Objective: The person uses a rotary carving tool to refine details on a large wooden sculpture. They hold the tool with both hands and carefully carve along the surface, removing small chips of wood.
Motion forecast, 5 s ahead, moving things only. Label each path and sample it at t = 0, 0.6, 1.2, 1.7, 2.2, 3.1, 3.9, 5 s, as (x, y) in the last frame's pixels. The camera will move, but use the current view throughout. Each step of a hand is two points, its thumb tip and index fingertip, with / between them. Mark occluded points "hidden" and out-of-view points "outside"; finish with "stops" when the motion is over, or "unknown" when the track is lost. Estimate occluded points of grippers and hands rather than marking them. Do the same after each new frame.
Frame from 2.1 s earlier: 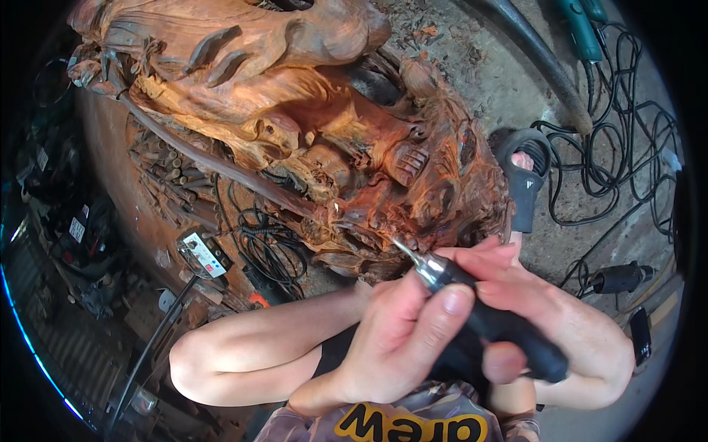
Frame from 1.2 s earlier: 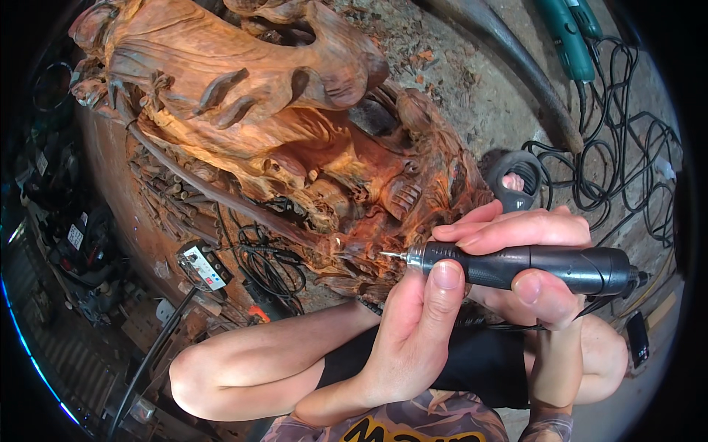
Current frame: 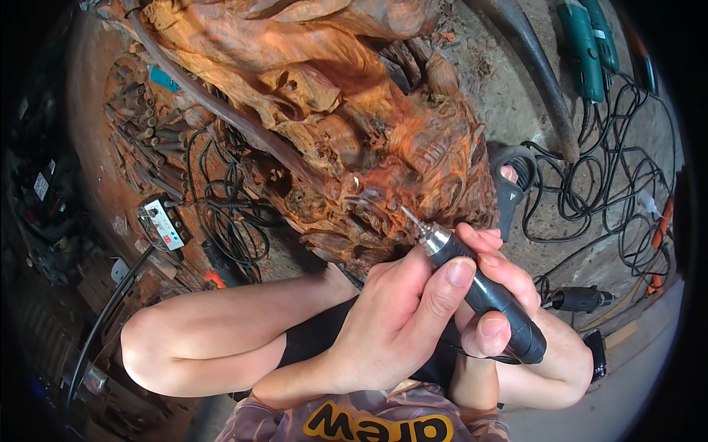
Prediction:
black rotary carving tool: (485, 293) (485, 294) (439, 348) (434, 338) (476, 396) (541, 433) outside (240, 437)
left hand: (460, 260)/(477, 239) (459, 265)/(477, 241) (441, 304)/(475, 249) (418, 272)/(469, 266) (461, 367)/(497, 325) (351, 176)/(349, 175) (268, 159)/(265, 138) (245, 332)/(382, 394)
right hand: (491, 342)/(474, 261) (489, 343)/(474, 261) (414, 385)/(449, 315) (402, 345)/(440, 289) (477, 355)/(452, 352) outside/(589, 396) outside (212, 411)/(224, 386)

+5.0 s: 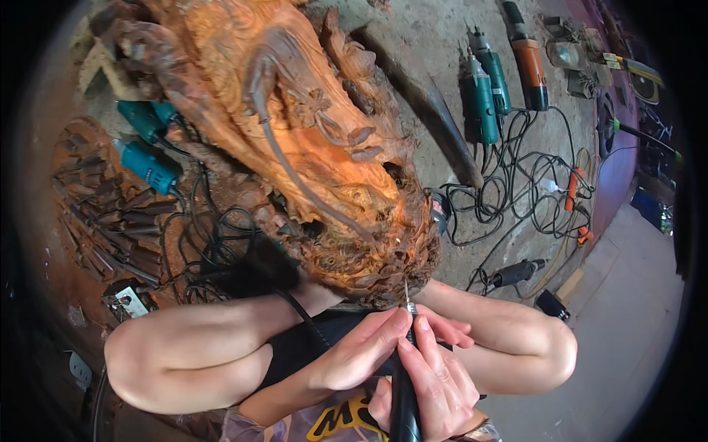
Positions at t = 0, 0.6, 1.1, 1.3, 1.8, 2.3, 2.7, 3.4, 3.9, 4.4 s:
black rotary carving tool: (405, 387) (378, 323) (377, 328) (373, 331) (377, 328) (380, 335) (393, 335) (401, 327) (416, 324) (431, 326)
left hand: (395, 318)/(444, 332) (390, 245)/(443, 276) (389, 255)/(440, 283) (390, 253)/(440, 278) (390, 254)/(440, 276) (391, 261)/(440, 286) (396, 264)/(442, 286) (400, 268)/(433, 266) (406, 270)/(438, 265) (419, 280)/(445, 266)
right hand: (379, 388)/(403, 345) (378, 314)/(379, 281) (428, 274)/(408, 271) (424, 277)/(408, 270) (423, 291)/(409, 275) unknown

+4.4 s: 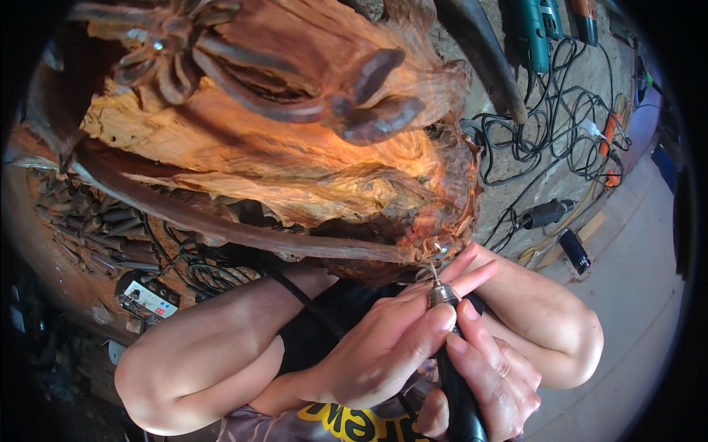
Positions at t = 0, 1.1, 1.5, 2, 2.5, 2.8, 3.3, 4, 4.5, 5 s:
black rotary carving tool: (456, 373) (466, 364) (518, 359) (517, 344) (520, 344) (527, 349) (527, 342) (530, 342) (534, 343) (535, 349)
left hand: (446, 314)/(480, 267) (466, 318)/(494, 277) (480, 317)/(498, 240) (473, 306)/(484, 218) (476, 307)/(484, 214) (475, 308)/(484, 215) (472, 291)/(490, 215) (470, 287)/(487, 211) (472, 283)/(501, 226) (473, 279)/(516, 238)
right hand: (448, 334)/(446, 296) (490, 340)/(471, 305) (496, 391)/(505, 304) (489, 366)/(498, 287) (495, 364)/(502, 285) (502, 371)/(503, 290) (487, 361)/(494, 281) (486, 367)/(495, 281) (500, 347)/(502, 271) (498, 342)/(503, 267)

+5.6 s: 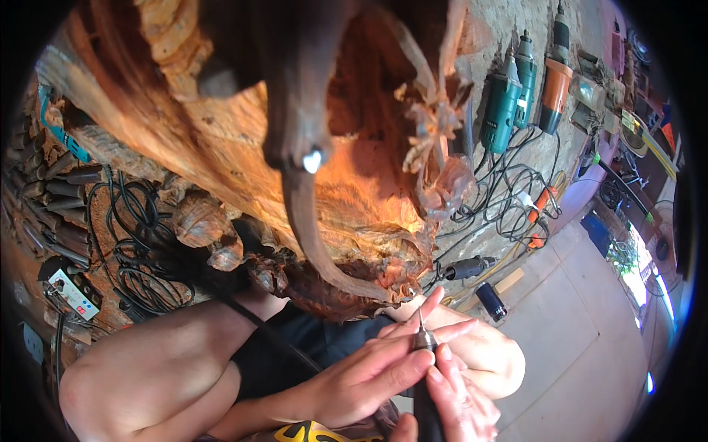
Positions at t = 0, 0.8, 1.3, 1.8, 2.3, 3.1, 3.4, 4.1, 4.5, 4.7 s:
black rotary carving tool: (427, 403) (406, 397) (405, 394) (402, 394) (399, 394) (373, 388) (377, 390) (385, 391) (396, 392) (403, 397)
left hand: (426, 360)/(461, 331) (408, 341)/(428, 291) (412, 335)/(433, 288) (400, 333)/(440, 323) (396, 328)/(434, 358) (384, 319)/(422, 288) (387, 326)/(428, 290) (395, 325)/(430, 303) (397, 329)/(431, 304) (406, 332)/(430, 298)
right hand: (449, 339)/(424, 310) (423, 309)/(395, 302) (421, 313)/(392, 304) (423, 309)/(391, 300) (436, 296)/(408, 302) unknown

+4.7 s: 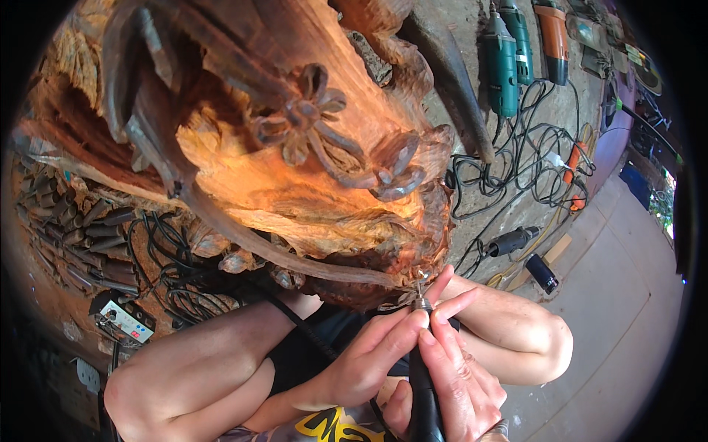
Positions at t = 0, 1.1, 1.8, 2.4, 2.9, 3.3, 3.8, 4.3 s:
black rotary carving tool: (423, 380) (429, 373) (415, 371) (414, 367) (421, 366) (427, 360) (440, 365) (450, 375)
left hand: (421, 314)/(451, 278) (426, 317)/(454, 281) (417, 312)/(447, 278) (415, 310)/(447, 274) (411, 301)/(453, 284) (412, 299)/(457, 284) (421, 303)/(459, 280) (433, 325)/(464, 292)
right hand: (458, 272)/(448, 278) (454, 281)/(436, 293) (456, 281)/(427, 286) (457, 275)/(423, 284) (417, 336)/(401, 308) (428, 349)/(450, 300) (452, 297)/(428, 296) (458, 297)/(428, 294)

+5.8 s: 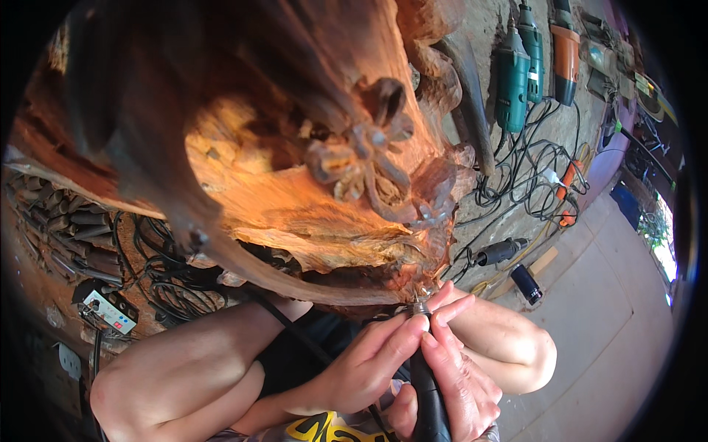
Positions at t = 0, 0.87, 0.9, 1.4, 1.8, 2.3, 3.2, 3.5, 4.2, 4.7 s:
black rotary carving tool: (426, 381) (466, 378) (467, 378) (478, 372) (467, 388) (444, 388) (452, 382) stops
left hand: (423, 323)/(452, 292) (434, 323)/(458, 295) (434, 321)/(458, 294) (437, 317)/(459, 286) (447, 342)/(479, 311) (436, 338)/(469, 309) (434, 331)/(454, 293) (434, 330)/(452, 292) (440, 335)/(462, 302) (439, 338)/(459, 297)
right hand: (427, 349)/(406, 331) (447, 375)/(461, 320) (442, 379)/(457, 322) (440, 383)/(453, 317) (461, 402)/(471, 361) (450, 325)/(429, 321) (436, 377)/(456, 330) (438, 389)/(457, 334) (433, 393)/(455, 337) (450, 379)/(464, 334)

